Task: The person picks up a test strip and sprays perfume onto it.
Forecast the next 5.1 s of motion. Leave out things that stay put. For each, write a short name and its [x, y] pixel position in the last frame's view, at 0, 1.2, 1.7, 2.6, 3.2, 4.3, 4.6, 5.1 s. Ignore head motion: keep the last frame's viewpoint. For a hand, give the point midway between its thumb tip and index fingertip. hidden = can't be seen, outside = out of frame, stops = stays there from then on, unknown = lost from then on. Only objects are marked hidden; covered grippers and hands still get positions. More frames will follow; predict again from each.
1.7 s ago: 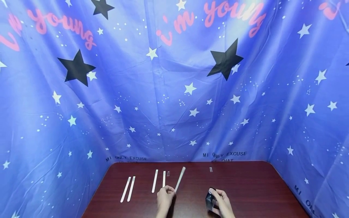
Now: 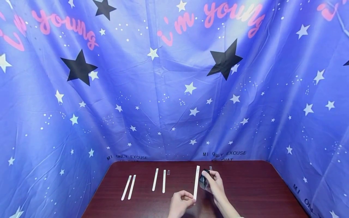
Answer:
dark perfume bottle: [204, 180] [205, 180] [205, 183] [207, 188] [208, 191] [208, 194] stops
white paper test strip: [196, 183] [198, 183] [195, 183] [185, 178] [173, 177] [143, 181] [140, 183] [139, 186]
left hand: [197, 202] [199, 203] [197, 202] [186, 197] [175, 194] [144, 195] [140, 196] [138, 197]
right hand: [208, 173] [209, 173] [210, 176] [212, 180] [214, 183] [214, 185] stops

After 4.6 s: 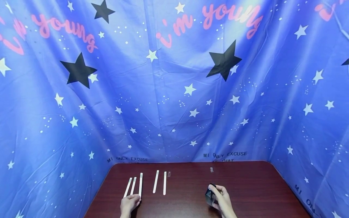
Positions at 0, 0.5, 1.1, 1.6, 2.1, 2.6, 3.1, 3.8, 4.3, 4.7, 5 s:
left hand: [141, 198] [139, 200] [136, 202] [137, 201] [143, 198] [151, 197] [160, 195] [167, 196] [165, 197] [164, 195] [159, 193]

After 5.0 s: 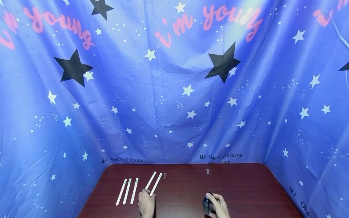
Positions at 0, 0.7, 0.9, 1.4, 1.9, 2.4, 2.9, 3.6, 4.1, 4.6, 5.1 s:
dark perfume bottle: [208, 205] [207, 204] [205, 202] [202, 193] [200, 185] [201, 184] [202, 183] [202, 182] [203, 184] [203, 189] [204, 193]
white paper test strip: [156, 184] [158, 182] [159, 180] [174, 179] [188, 183] [194, 186] [195, 185] [196, 186] [195, 185] [190, 185] [180, 181]
left hand: [154, 195] [155, 196] [159, 193] [176, 196] [189, 202] [195, 205] [196, 205] [197, 206] [196, 206] [191, 205] [182, 199]
right hand: [212, 196] [211, 196] [210, 194] [207, 185] [205, 178] [205, 177] [206, 177] [206, 176] [208, 177] [209, 182] [210, 185]

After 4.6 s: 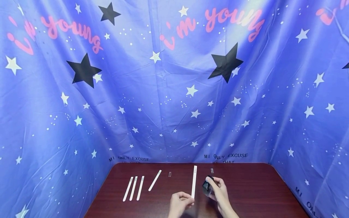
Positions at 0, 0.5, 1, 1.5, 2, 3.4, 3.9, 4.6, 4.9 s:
dark perfume bottle: [207, 187] [208, 190] [210, 194] [210, 195] [210, 196] [210, 198] stops
white paper test strip: [194, 182] [184, 179] [168, 173] [152, 171] [137, 175] [121, 190] stops
left hand: [195, 202] [187, 197] [172, 189] [155, 187] [140, 191] [118, 202] [114, 203] [120, 199] [124, 197]
right hand: [212, 180] [214, 183] [216, 185] [216, 187] [216, 188] [217, 190] stops

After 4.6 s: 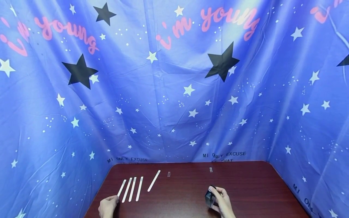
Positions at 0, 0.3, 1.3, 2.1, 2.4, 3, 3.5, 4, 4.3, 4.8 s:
dark perfume bottle: [210, 197] [210, 198] [211, 198] [211, 201] [211, 202] [212, 203] [211, 203] stops
left hand: [119, 200] [123, 198] [138, 192] [148, 191] [151, 191] [151, 193] stops

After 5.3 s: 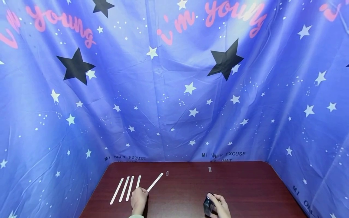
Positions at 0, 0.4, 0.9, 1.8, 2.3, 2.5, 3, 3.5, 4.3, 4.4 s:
dark perfume bottle: [208, 205] [208, 205] [206, 199] [201, 183] [197, 177] [196, 177] [196, 175] [197, 175] [201, 183] [201, 184]
white paper test strip: [155, 182] [155, 182] [154, 175] [178, 177] [185, 178] [186, 178] [190, 179] [190, 180] [186, 178] [184, 178]
left hand: [148, 196] [147, 196] [152, 190] [181, 195] [188, 197] [190, 198] [192, 199] [193, 199] [188, 197] [187, 197]
right hand: [214, 196] [214, 197] [212, 190] [207, 175] [202, 170] [201, 170] [199, 169] [200, 169] [206, 175] [207, 177]

